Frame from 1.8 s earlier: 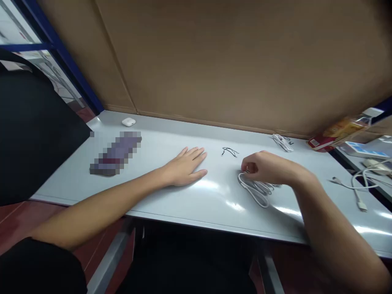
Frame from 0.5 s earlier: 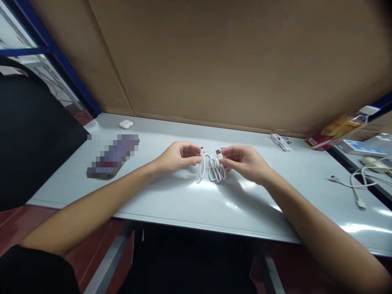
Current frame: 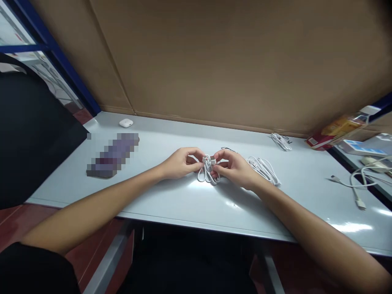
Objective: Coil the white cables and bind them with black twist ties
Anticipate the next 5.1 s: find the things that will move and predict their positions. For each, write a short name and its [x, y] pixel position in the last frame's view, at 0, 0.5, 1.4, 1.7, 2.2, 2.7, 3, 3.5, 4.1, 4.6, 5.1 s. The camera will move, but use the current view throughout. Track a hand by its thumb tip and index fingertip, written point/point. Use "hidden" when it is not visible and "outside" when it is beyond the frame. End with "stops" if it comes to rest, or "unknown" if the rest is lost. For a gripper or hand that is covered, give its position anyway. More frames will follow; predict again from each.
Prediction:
white cable: [208, 170] [209, 171] [213, 166] [213, 167] [209, 169] [205, 165] [201, 173] [206, 171] [211, 167] [211, 164] [206, 157]
black twist tie: [224, 150] [224, 150] [224, 150] [224, 150] [224, 150] [224, 150] [224, 150] [224, 150] [224, 150] [224, 149] [206, 157]
left hand: [206, 166]/[207, 162] [202, 167]/[207, 170] [176, 137]/[179, 133] [176, 140]/[180, 133] [202, 166]/[206, 157] [205, 170]/[208, 161] [206, 171]/[203, 159] [207, 175]/[211, 165] [204, 169]/[202, 168] [208, 168]/[204, 172] [206, 159]/[204, 166]
right hand: [211, 167]/[216, 163] [214, 171]/[222, 169] [243, 162]/[233, 154] [246, 181]/[242, 175] [216, 177]/[223, 173] [208, 172]/[208, 161] [207, 173]/[201, 165] [211, 175]/[207, 174] [227, 150]/[230, 160] [234, 149]/[232, 153] [210, 165]/[209, 169]

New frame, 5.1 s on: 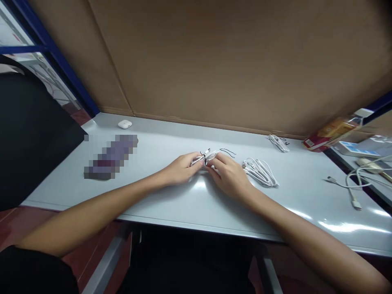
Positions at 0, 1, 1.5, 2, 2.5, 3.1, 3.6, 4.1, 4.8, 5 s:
white cable: [205, 158] [214, 160] [214, 162] [212, 158] [208, 159] [207, 161] [208, 157] [209, 156] stops
left hand: [205, 160]/[203, 167] [208, 159]/[201, 169] [208, 164]/[204, 173] [207, 161]/[204, 168] [205, 162]/[205, 169] [206, 163]/[207, 170] [206, 160]/[204, 149] [207, 163]/[210, 162] [208, 158]/[212, 159] [209, 159]/[212, 159]
right hand: [209, 166]/[208, 171] [204, 173]/[208, 141] [206, 174]/[206, 162] [212, 166]/[212, 172] [214, 163]/[211, 167] [215, 161]/[210, 162] [214, 160]/[212, 161] [212, 159]/[212, 161] [209, 165]/[207, 168] [208, 165]/[211, 171]

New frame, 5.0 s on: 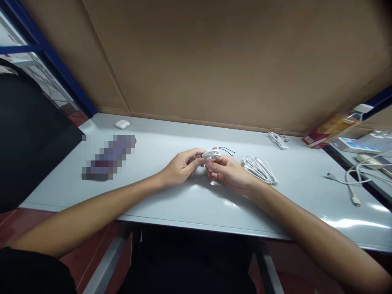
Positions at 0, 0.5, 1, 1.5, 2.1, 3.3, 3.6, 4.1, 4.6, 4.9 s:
white cable: [209, 155] [205, 155] [203, 163] [196, 166] [212, 160] [198, 170] [205, 160] [200, 165] [194, 153] [184, 144]
black twist tie: [201, 156] [204, 157] hidden hidden [205, 162] [199, 169] [203, 166] [201, 168] [198, 156] [188, 146]
left hand: [207, 158]/[210, 158] [207, 164]/[206, 149] [209, 164]/[204, 165] [202, 156]/[204, 165] [207, 163]/[203, 177] [202, 152]/[200, 153] [206, 171]/[202, 175] [203, 173]/[190, 177] [197, 164]/[198, 159] [187, 153]/[189, 147]
right hand: [206, 164]/[209, 171] [206, 161]/[210, 170] [208, 166]/[206, 170] [204, 167]/[203, 172] [214, 162]/[212, 167] [205, 169]/[204, 174] [211, 160]/[210, 166] [209, 168]/[208, 174] [233, 162]/[232, 166] [255, 171]/[245, 165]

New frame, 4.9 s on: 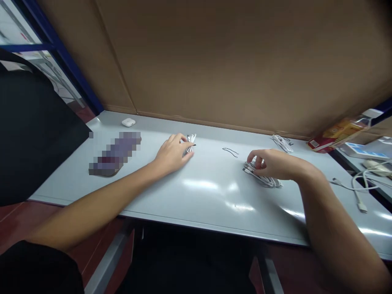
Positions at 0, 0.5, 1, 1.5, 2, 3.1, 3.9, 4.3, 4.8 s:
white cable: [260, 175] [224, 178] [223, 169] [216, 165] [212, 170] [216, 166] [218, 166] [219, 165] [208, 163]
left hand: [192, 153]/[194, 147] [213, 184]/[216, 179] [208, 173]/[206, 171] [206, 152]/[209, 150] [213, 168]/[214, 173] [206, 153]/[206, 138] [174, 129]/[179, 126] [194, 137]/[192, 147] [212, 172]/[214, 161]
right hand: [259, 173]/[250, 167] [224, 176]/[219, 169] [223, 161]/[219, 158] [225, 152]/[223, 148] [212, 169]/[216, 164] [221, 161]/[224, 157] [251, 159]/[240, 150] [243, 166]/[238, 161] [212, 168]/[222, 173]

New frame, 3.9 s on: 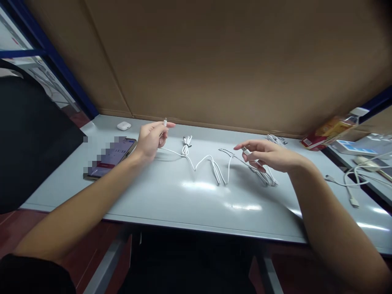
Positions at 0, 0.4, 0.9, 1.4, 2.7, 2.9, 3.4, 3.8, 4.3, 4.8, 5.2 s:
white cable: [211, 167] [212, 166] [201, 165] [205, 168] [204, 174] [209, 169] [206, 158] [203, 151] [201, 155] [208, 155] [214, 164]
black twist tie: [225, 152] [225, 152] [225, 152] [225, 152] [225, 152] [225, 152] [225, 152] [226, 151] [203, 153] [199, 154] [202, 159]
left hand: [168, 131]/[173, 128] [188, 139]/[187, 149] [207, 173]/[210, 162] [204, 170]/[208, 167] [213, 180]/[211, 184] [209, 174]/[209, 178] [201, 164]/[195, 170] [203, 159]/[192, 164] [203, 160]/[197, 167] [205, 154]/[197, 168] [211, 166]/[207, 177]
right hand: [245, 159]/[234, 150] [237, 166]/[233, 161] [207, 169]/[218, 174] [205, 178]/[205, 164] [215, 170]/[211, 171] [216, 164]/[212, 165] [230, 149]/[230, 153] [236, 151]/[237, 156] [214, 160]/[214, 165] [208, 164]/[211, 171] [206, 177]/[202, 154]

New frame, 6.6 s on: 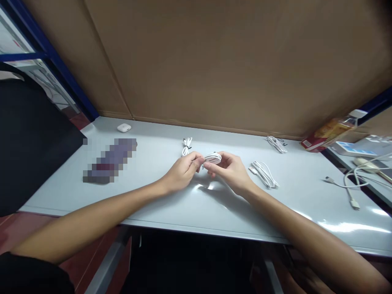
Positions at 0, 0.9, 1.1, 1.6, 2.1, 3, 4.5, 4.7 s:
white cable: [211, 158] [206, 163] [202, 165] [206, 163] [202, 167] [192, 148] stops
white cable: [263, 174] [263, 174] [263, 174] [263, 174] [263, 174] [251, 177] [209, 174] [210, 175]
left hand: [204, 158]/[202, 167] [212, 171]/[213, 158] [209, 163]/[201, 169] [202, 163]/[198, 181] [207, 183]/[207, 175] [203, 172]/[204, 169] [205, 170]/[203, 166] [207, 172]/[204, 168]
right hand: [204, 164]/[207, 166] [212, 164]/[213, 171] [211, 171]/[213, 179] [214, 169]/[216, 177] [209, 171]/[208, 177] [241, 172]/[243, 171] [209, 170]/[211, 169] [209, 171]/[211, 167]

